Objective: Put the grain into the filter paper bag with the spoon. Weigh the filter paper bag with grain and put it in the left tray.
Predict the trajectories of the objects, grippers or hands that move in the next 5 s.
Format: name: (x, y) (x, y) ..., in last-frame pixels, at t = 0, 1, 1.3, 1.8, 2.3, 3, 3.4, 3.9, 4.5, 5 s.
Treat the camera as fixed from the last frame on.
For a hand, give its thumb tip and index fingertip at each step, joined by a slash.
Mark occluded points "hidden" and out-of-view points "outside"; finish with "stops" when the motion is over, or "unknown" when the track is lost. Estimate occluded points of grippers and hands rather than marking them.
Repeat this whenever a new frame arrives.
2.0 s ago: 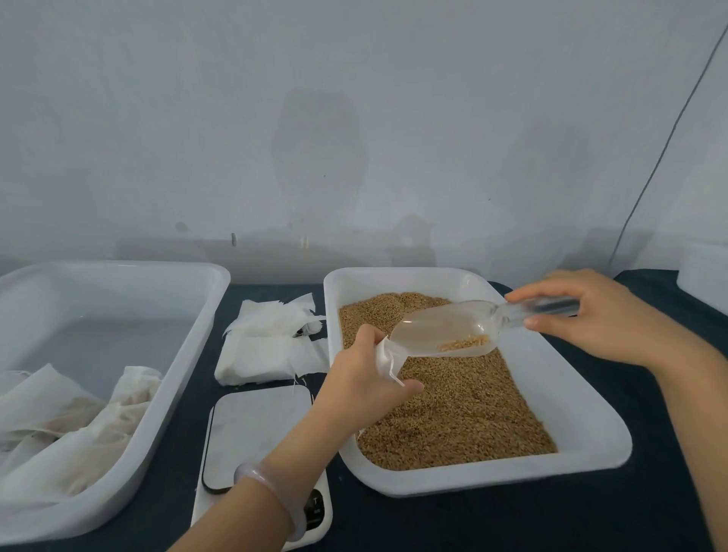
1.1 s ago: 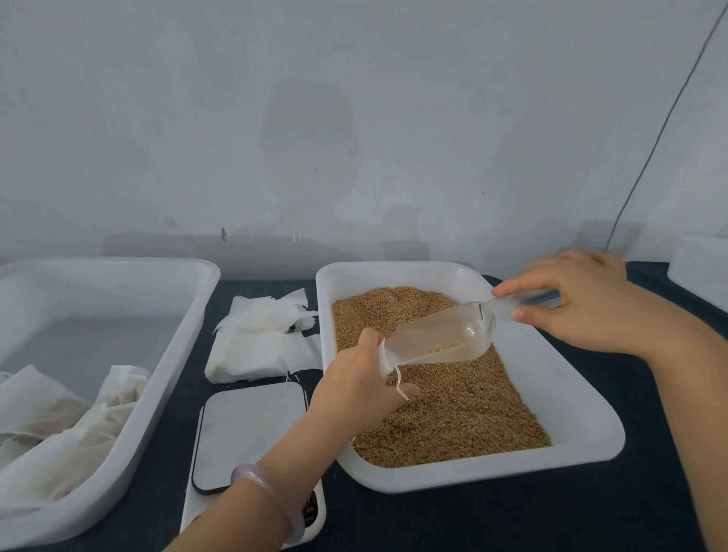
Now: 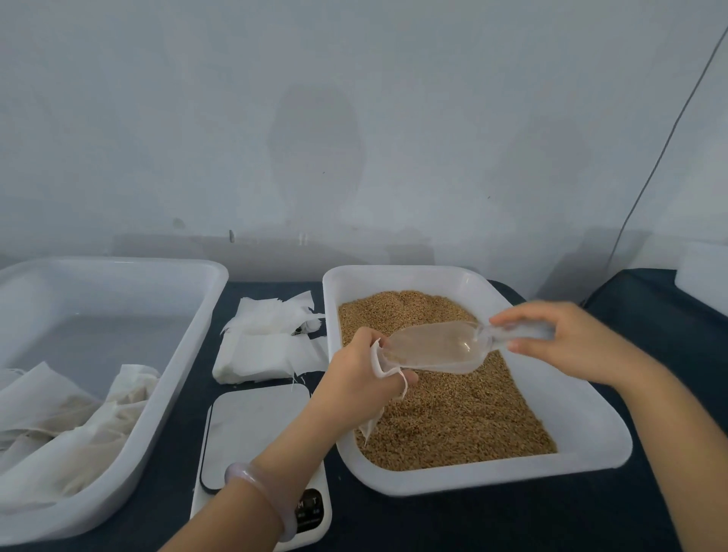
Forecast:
clear plastic scoop: (457, 345) (422, 392) stops
white filter paper bag: (379, 370) (317, 362) (249, 371) (237, 348) (254, 388) (259, 410) (255, 414) (254, 405) stops
left hand: (414, 371)/(390, 348) (338, 305)/(366, 322) (273, 301)/(298, 295) (238, 383)/(244, 366) (249, 399)/(233, 406) (250, 405)/(232, 408) (252, 405)/(236, 409) (243, 398)/(248, 384) (250, 395)/(255, 381) (251, 395)/(258, 374)
right hand: (500, 345)/(485, 323) (329, 356)/(306, 318) (264, 357)/(265, 364) (260, 359)/(264, 355) (264, 401)/(278, 400) (266, 410)/(282, 410) (266, 411)/(279, 416) (259, 418)/(252, 374) (257, 419)/(254, 378) (262, 414)/(255, 383)

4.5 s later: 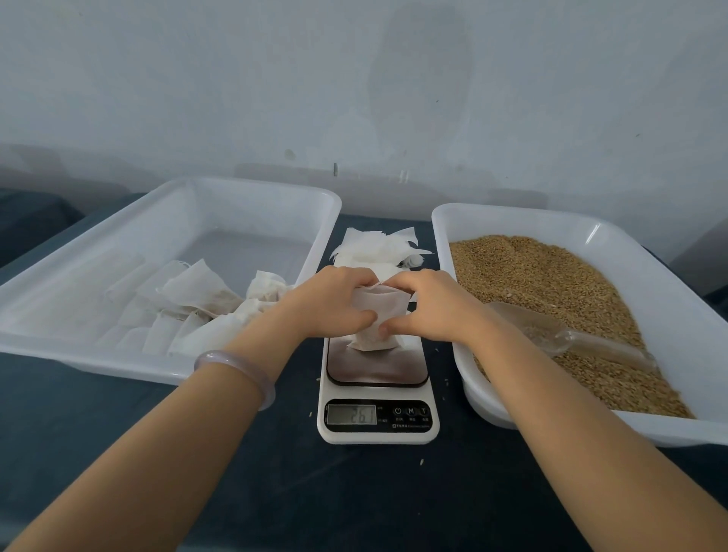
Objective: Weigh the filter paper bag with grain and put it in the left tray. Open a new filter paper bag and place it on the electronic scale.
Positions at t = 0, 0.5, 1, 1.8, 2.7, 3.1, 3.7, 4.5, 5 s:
white filter paper bag: (378, 318) (377, 317) (374, 311) (212, 273) (198, 285) stops
left hand: (370, 310)/(375, 298) (370, 309)/(376, 293) (378, 307)/(371, 297) (205, 275)/(204, 278) (182, 262)/(181, 256) (358, 252)/(360, 253) (360, 268)/(365, 274) (395, 290)/(378, 252) (374, 267)/(361, 280)
right hand: (377, 331)/(373, 296) (380, 328)/(374, 301) (386, 295)/(381, 300) (220, 303)/(221, 297) (226, 271)/(221, 264) (375, 285)/(375, 277) (395, 300)/(403, 283) (380, 270)/(394, 235) (394, 251)/(401, 231)

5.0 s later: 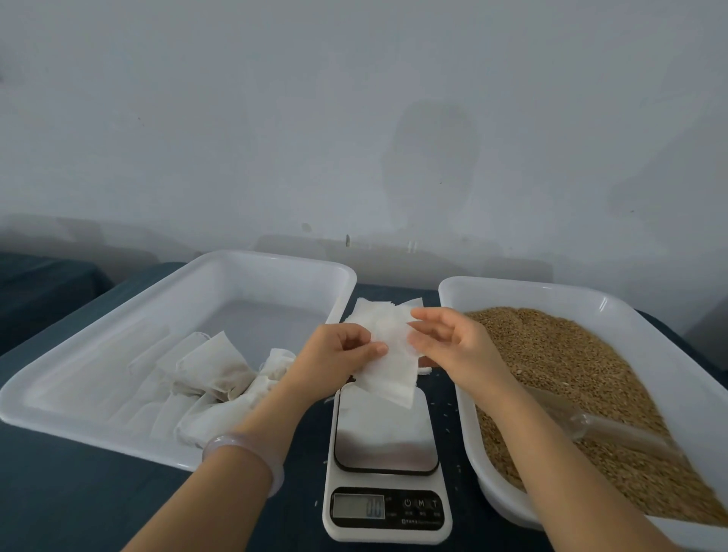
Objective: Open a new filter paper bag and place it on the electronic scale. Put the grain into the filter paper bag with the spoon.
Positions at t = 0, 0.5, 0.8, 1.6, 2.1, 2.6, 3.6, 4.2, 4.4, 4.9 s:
clear plastic scoop: (569, 421) (569, 421) (569, 421) (569, 421) (569, 421) (569, 421) (569, 421) (564, 412) (569, 401) (558, 421)
white filter paper bag: (389, 359) (389, 342) (391, 359) (382, 363) (393, 357) (396, 384) (407, 409) (449, 396) (449, 392) (461, 381)
left hand: (383, 346)/(370, 359) (381, 326)/(369, 326) (409, 392)/(419, 338) (397, 366)/(385, 372) (389, 339)/(365, 358) (416, 410)/(435, 360) (434, 447)/(442, 418) (487, 404)/(476, 372) (484, 398)/(471, 368) (501, 390)/(481, 358)
right hand: (401, 333)/(408, 312) (399, 349)/(413, 316) (394, 343)/(400, 338) (397, 354)/(406, 353) (418, 355)/(437, 371) (419, 393)/(416, 397) (502, 380)/(483, 357) (630, 422)/(610, 398) (629, 391)/(601, 363) (594, 429)/(584, 407)

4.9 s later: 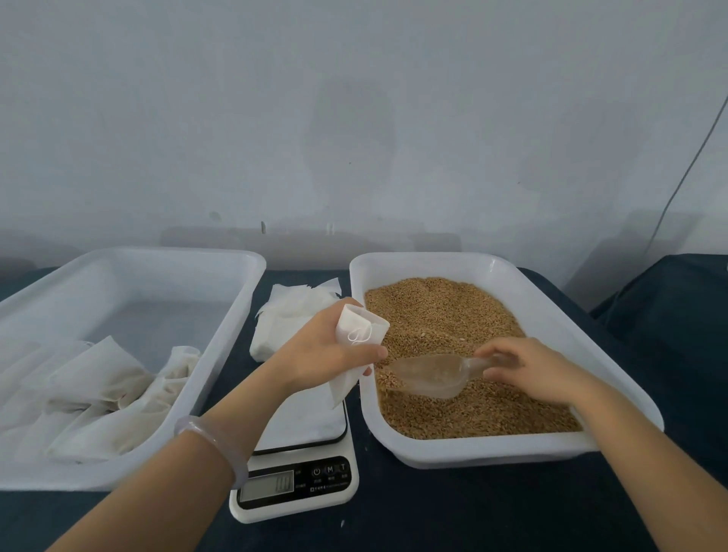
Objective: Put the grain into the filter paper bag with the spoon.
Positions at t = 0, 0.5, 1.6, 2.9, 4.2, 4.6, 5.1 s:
clear plastic scoop: (453, 372) (513, 298) (489, 294) (494, 297) (478, 354) (504, 311) (498, 308)
white filter paper bag: (355, 349) (409, 349) (416, 360) (416, 359) (411, 357) (419, 364) (417, 366)
left hand: (389, 351)/(374, 325) (440, 354)/(418, 322) (439, 357)/(415, 340) (438, 352)/(409, 336) (431, 349)/(406, 332) (433, 358)/(407, 335) (435, 355)/(407, 336)
right hand: (479, 374)/(470, 356) (562, 304)/(551, 283) (536, 272)/(517, 244) (544, 290)/(535, 264) (508, 351)/(502, 330) (552, 311)/(544, 285) (544, 297)/(535, 270)

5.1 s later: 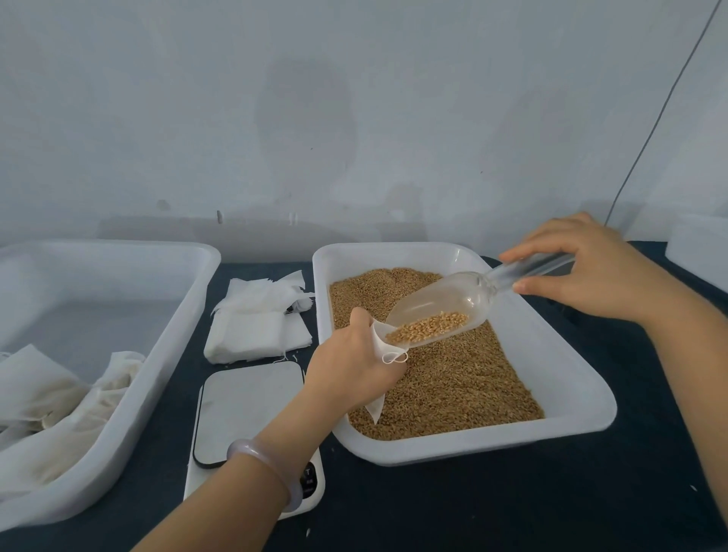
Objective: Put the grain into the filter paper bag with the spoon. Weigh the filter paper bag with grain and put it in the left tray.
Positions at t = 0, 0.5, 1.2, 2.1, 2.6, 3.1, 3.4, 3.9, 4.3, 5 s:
clear plastic scoop: (464, 299) (465, 302) (467, 310) (423, 373) stops
white filter paper bag: (383, 361) (383, 361) (383, 361) (367, 346) (250, 337) (254, 381) (256, 389) (257, 394) (256, 384) (258, 384)
left hand: (402, 349)/(373, 331) (401, 351)/(373, 333) (399, 352)/(372, 335) (378, 307)/(356, 325) (264, 376)/(239, 322) (233, 384)/(236, 365) (250, 398)/(227, 394) (241, 391)/(226, 393) (227, 385)/(233, 366) (200, 354)/(214, 340)
right hand: (509, 287)/(500, 260) (510, 294)/(500, 266) (510, 301)/(498, 273) (394, 349)/(399, 320) (266, 348)/(250, 363) (266, 367)/(286, 371) (265, 383)/(280, 384) (266, 384)/(277, 383) (254, 392)/(260, 349) (268, 353)/(266, 329)

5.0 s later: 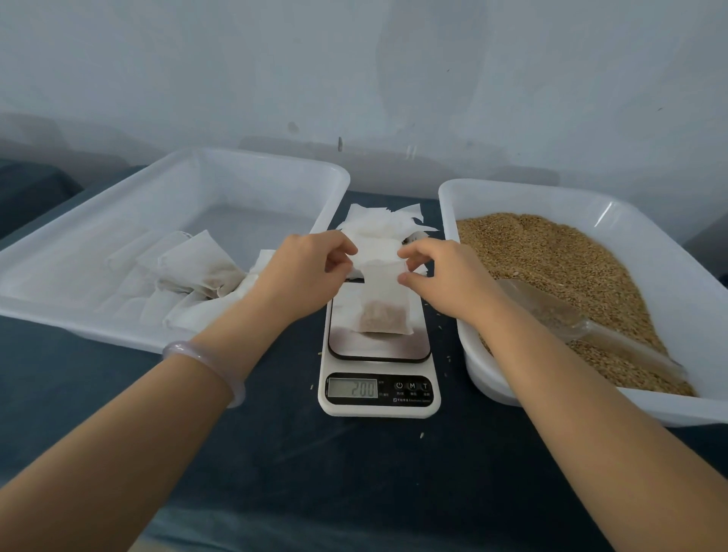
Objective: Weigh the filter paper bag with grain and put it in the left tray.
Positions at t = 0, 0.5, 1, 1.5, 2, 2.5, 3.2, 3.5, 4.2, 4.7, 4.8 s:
clear plastic scoop: (565, 322) (565, 322) (565, 322) (565, 322) (565, 322) (565, 322) (576, 303) (566, 309) (613, 308) (622, 297) (639, 280)
white filter paper bag: (384, 299) (384, 299) (382, 284) (397, 275) (397, 279) (404, 273) (451, 246) (479, 251) (501, 245) (494, 247) (493, 247)
left hand: (341, 260)/(352, 250) (343, 261)/(354, 251) (391, 322)/(395, 259) (420, 313)/(414, 285) (412, 319)/(404, 307) (417, 310)/(415, 294) (464, 287)/(459, 273) (476, 281)/(469, 267) (494, 276)/(491, 262) (488, 274)/(481, 256) (488, 275)/(483, 257)
right hand: (398, 272)/(397, 249) (399, 272)/(395, 262) (403, 251)/(398, 252) (430, 251)/(431, 249) (414, 277)/(423, 287) (546, 297)/(538, 286) (591, 303)/(576, 284) (588, 311)/(576, 288) (641, 303)/(628, 281) (660, 296)/(646, 275) (677, 284)/(662, 262)

